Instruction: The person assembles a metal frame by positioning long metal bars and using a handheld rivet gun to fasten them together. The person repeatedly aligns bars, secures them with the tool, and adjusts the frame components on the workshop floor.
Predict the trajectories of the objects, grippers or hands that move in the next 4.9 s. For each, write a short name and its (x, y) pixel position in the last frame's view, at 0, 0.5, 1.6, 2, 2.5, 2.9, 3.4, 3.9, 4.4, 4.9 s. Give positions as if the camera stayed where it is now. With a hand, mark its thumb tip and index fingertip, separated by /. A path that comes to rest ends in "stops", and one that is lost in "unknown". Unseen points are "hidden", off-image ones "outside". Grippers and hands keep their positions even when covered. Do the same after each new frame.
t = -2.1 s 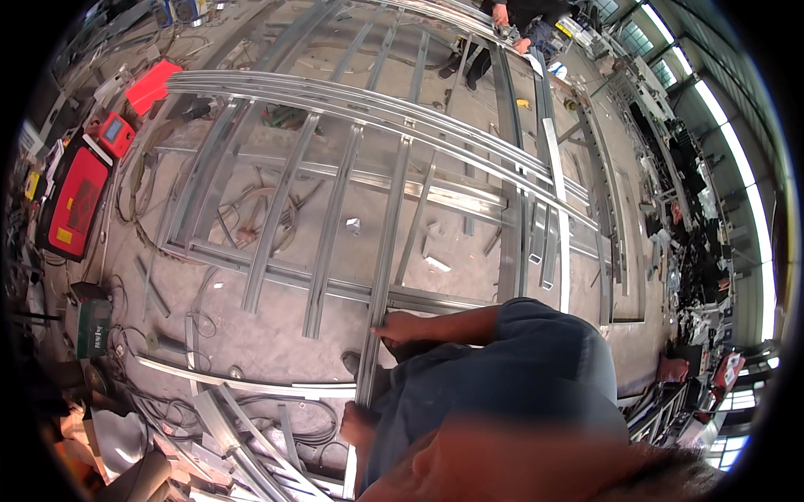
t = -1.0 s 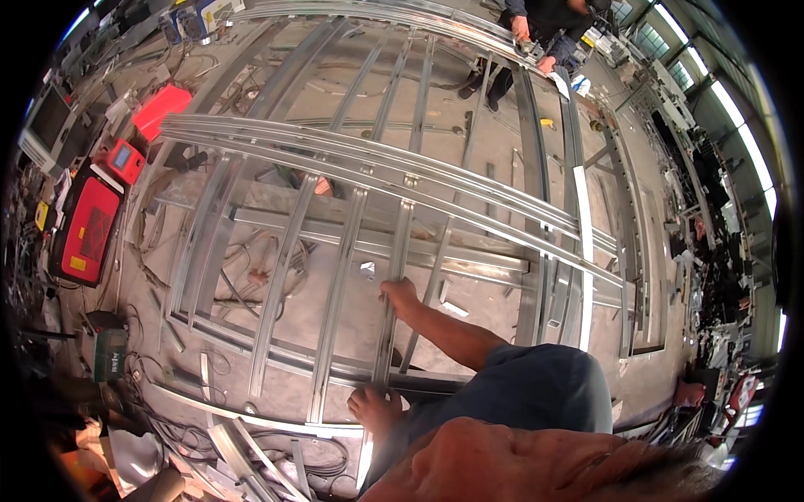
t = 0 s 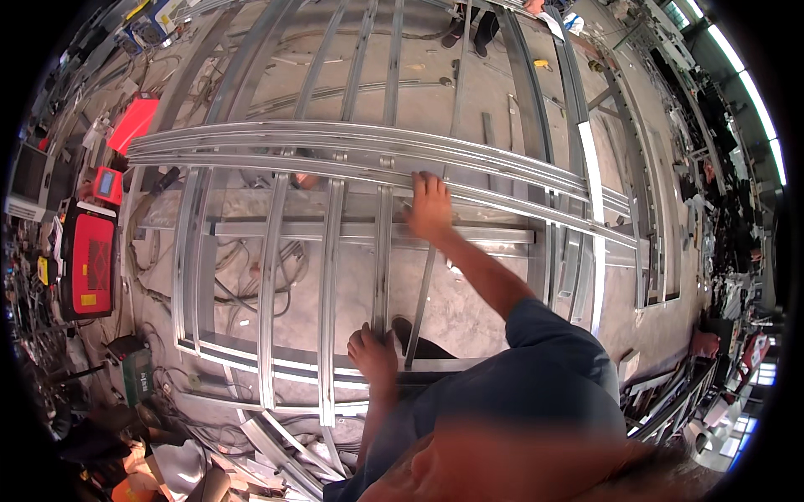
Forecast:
long grooved steel bar: (384, 207) (374, 190) stops
long grooved steel bar: (389, 179) (377, 215) (477, 445) (447, 421) (413, 457) (405, 437) (418, 343) (420, 291) (432, 255) (429, 218)
left hand: (389, 336)/(366, 327) (371, 363)/(351, 349) (326, 470)/(320, 467) outside outside outside (412, 414)/(394, 402) (413, 457)/(391, 451) (415, 469)/(406, 469) (409, 431)/(401, 431)
right hand: (406, 207)/(416, 179) (433, 233)/(433, 222) (499, 441)/(498, 434) (428, 458)/(426, 454) (401, 501)/(396, 498) (392, 465)/(389, 463) (419, 355)/(427, 329) (409, 300)/(419, 295) (413, 289)/(410, 288) (413, 245)/(412, 244)

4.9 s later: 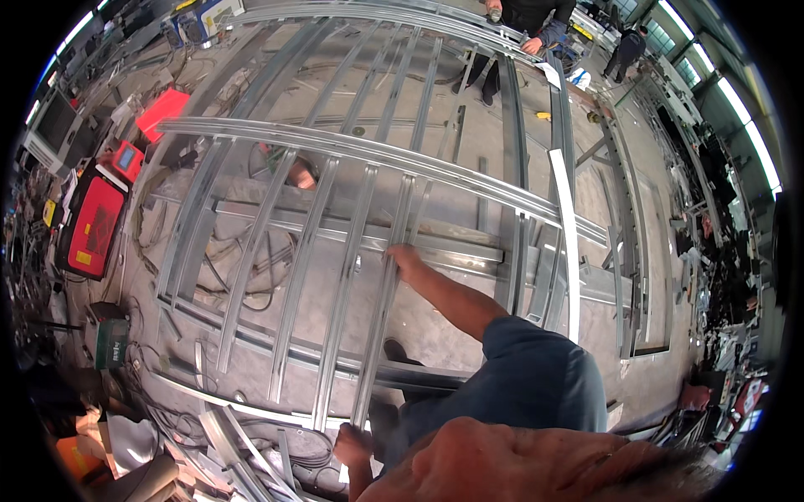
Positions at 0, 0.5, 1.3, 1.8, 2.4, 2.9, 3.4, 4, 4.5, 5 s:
long grooved steel bar: (400, 223) (400, 215) (393, 209) (394, 207) (391, 218) stops
long shiny flat metal strip: (572, 257) (572, 257) (572, 257) (572, 257) (572, 257) (572, 257) (562, 318) (609, 310) (631, 284) (636, 285)
left hand: (359, 434)/(351, 433) (356, 416)/(347, 414) (352, 403)/(345, 402) (350, 417)/(336, 405) (361, 397)/(353, 381) (430, 375)/(432, 357) (512, 386)/(511, 374) (554, 358)/(553, 343) (553, 372)/(546, 359) (548, 377)/(540, 364)
right hand: (385, 251)/(384, 251) (388, 236)/(388, 235) (384, 224)/(383, 224) (452, 185)/(452, 175) (460, 244)/(471, 219) (552, 352)/(567, 344) (552, 364)/(565, 353) (576, 357)/(580, 353) (580, 345)/(584, 342) (578, 348)/(586, 346)

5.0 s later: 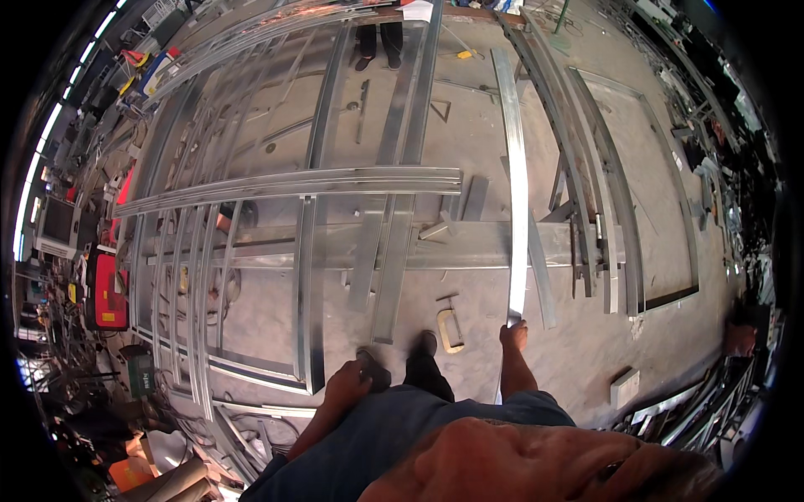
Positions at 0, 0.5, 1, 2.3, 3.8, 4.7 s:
long grooved steel bar: (286, 191) (286, 191) (260, 182) (259, 276) (298, 350) (333, 285)
long shiny flat metal strip: (519, 238) (515, 218) stops
left hand: (370, 380)/(365, 362) (302, 386)/(295, 369) (285, 394)/(274, 385) (206, 311)/(207, 293) (259, 499)/(256, 495) (279, 433)/(269, 421)
right hand: (506, 327)/(522, 322) (420, 258)/(434, 234) (335, 184)/(325, 168) (359, 386)/(340, 363) (250, 349)/(242, 348) (266, 308)/(282, 278)

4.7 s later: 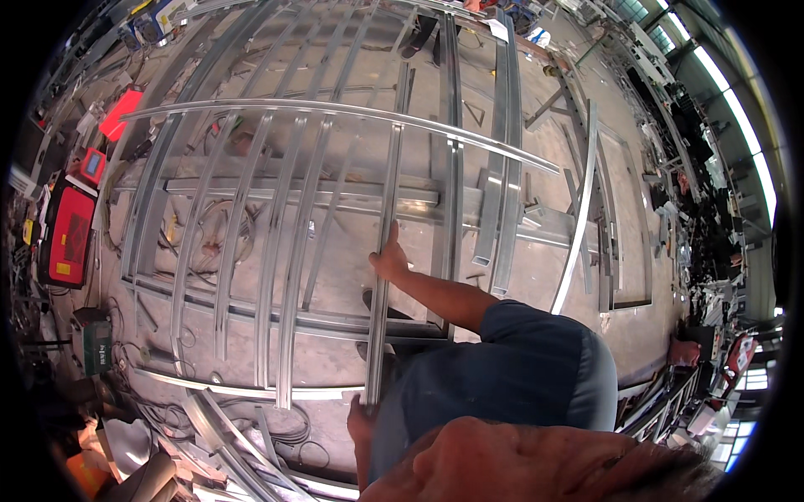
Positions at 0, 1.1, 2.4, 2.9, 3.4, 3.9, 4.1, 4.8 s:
long grooved steel bar: (384, 251) (387, 187) (389, 147) (393, 137) (398, 131) (403, 127) stops
long grooved steel bar: (352, 110) (352, 110) (352, 110) (352, 110) (352, 110) (352, 110) (352, 110) (368, 96)
left hand: (379, 406)/(357, 395) (351, 394)/(341, 391) (349, 317)/(339, 314) (354, 317)/(343, 315) (353, 303)/(342, 301) (362, 286)/(352, 285) (372, 277)/(357, 275) (388, 261)/(366, 241)
right hand: (374, 257)/(401, 225) (385, 160)/(388, 161) (393, 129)/(395, 124) (396, 130)/(396, 123) (395, 123)/(397, 117) (400, 115)/(400, 110) (403, 116)/(402, 110) (432, 118)/(429, 103)

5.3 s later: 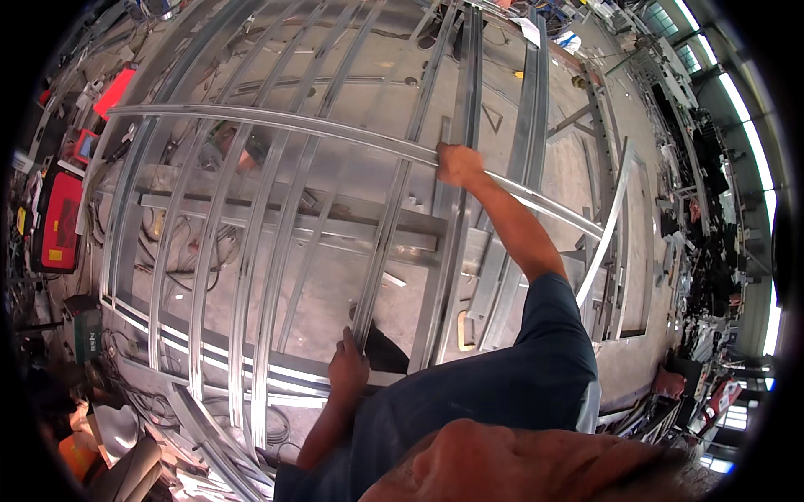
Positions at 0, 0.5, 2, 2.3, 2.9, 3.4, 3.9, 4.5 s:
long grooved steel bar: (397, 188) (406, 253) (433, 222) stops
long grooved steel bar: (356, 136) (358, 207) (318, 294) (292, 322) (380, 417) (284, 375) (258, 355) (231, 257)
left hand: (364, 360)/(344, 329) (397, 325)/(382, 295) (258, 261)/(254, 255) (217, 235)/(229, 232) (179, 391)/(180, 369) outside/(195, 460) outside (311, 466)/(291, 452)
right hand: (448, 168)/(446, 158) (423, 240)/(425, 222) (364, 340)/(368, 323) (368, 394)/(374, 377) (528, 364)/(539, 348) (287, 472)/(229, 410) (246, 317)/(235, 328) (297, 297)/(292, 302)

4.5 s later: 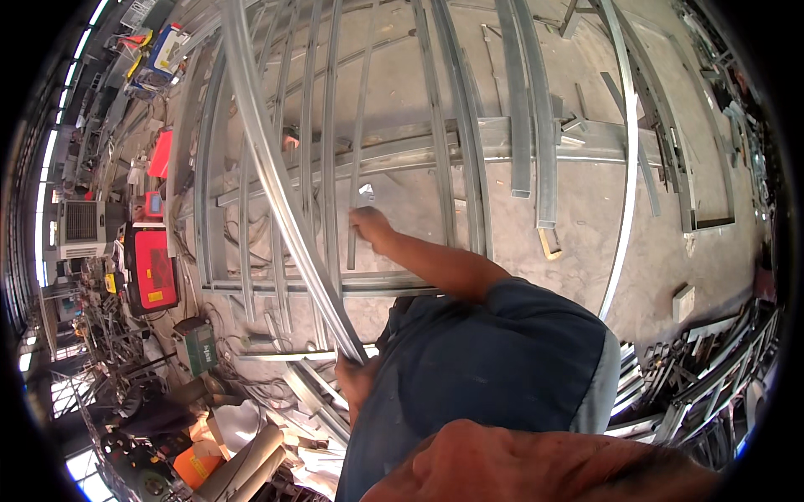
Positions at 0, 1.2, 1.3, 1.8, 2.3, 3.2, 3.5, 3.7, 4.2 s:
long grooved steel bar: (279, 195) (284, 181) (287, 179) (333, 160) (370, 158) (366, 97) (374, 93) (382, 97) (396, 132)
thin narrow steel bar: (358, 138) (423, 134) (423, 133) (359, 40) stops
left hand: (375, 363)/(358, 353) (338, 352)/(329, 338) (339, 347)/(330, 336) (358, 306)/(330, 285) (390, 347)/(369, 333) (385, 282)/(373, 278) (387, 255)/(378, 258) (398, 234)/(383, 235) (412, 203)/(395, 203)
right hand: (346, 217)/(347, 226) (427, 222)/(430, 223) (427, 221)/(432, 222) (339, 234)/(327, 249) (369, 128)/(361, 139) (362, 61)/(359, 64) (371, 58)/(370, 60) (375, 76)/(387, 70) (381, 110)/(404, 79)

